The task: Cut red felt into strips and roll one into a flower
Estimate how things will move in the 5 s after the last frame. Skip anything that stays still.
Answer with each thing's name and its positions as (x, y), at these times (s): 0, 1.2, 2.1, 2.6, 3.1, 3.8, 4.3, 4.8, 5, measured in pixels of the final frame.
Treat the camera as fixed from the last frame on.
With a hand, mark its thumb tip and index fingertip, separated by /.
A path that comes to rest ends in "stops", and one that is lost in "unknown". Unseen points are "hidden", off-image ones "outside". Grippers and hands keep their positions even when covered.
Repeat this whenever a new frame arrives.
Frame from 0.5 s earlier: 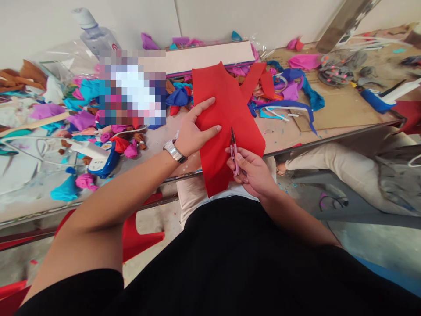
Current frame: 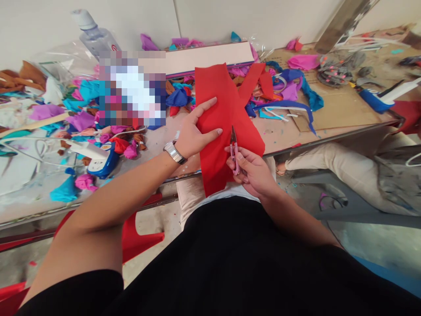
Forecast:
left hand: (220, 132)/(218, 100) (220, 126)/(214, 98) (219, 128)/(214, 97) (219, 130)/(217, 99) (220, 131)/(219, 101) (217, 120)/(216, 96) (218, 126)/(220, 106) stops

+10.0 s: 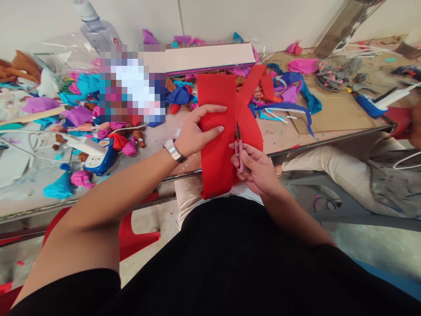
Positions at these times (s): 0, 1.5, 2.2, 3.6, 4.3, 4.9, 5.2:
large red felt sheet: (227, 128) (229, 132) (228, 131) (227, 135) stops

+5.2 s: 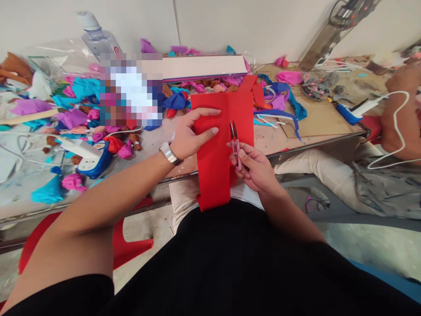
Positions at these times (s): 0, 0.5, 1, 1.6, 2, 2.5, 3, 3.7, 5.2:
right hand: (237, 149)/(228, 145) (238, 146)/(227, 142) (234, 143)/(227, 138) (234, 143)/(226, 137) (232, 145)/(226, 138) (234, 144)/(229, 137) (234, 149)/(229, 139) (235, 146)/(229, 138) (238, 141)/(231, 139)

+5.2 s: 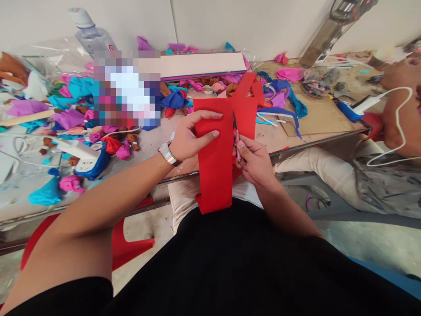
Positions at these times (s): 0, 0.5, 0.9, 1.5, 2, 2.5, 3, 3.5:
large red felt sheet: (223, 143) (222, 143) (213, 140) (205, 141) (205, 136) stops
pink thread snips: (237, 137) (235, 129) (219, 110) (198, 101) (198, 97) (199, 97) (198, 97) (202, 95)
left hand: (220, 134)/(220, 118) (219, 132)/(218, 118) (204, 119)/(202, 100) (190, 111)/(181, 91) (191, 111)/(183, 92) (191, 111)/(184, 92) (191, 117)/(180, 93) (190, 115)/(180, 91)
right hand: (236, 140)/(230, 138) (236, 127)/(229, 131) (214, 102)/(219, 117) (190, 97)/(197, 103) (191, 93)/(199, 101) (191, 92)/(200, 101) (196, 94)/(199, 101) (196, 89)/(201, 96)

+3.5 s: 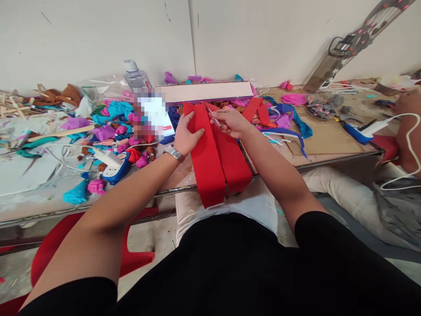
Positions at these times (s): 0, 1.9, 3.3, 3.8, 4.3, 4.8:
right hand: (208, 112)/(212, 118) (209, 121)/(215, 127) (209, 114)/(216, 121) stops

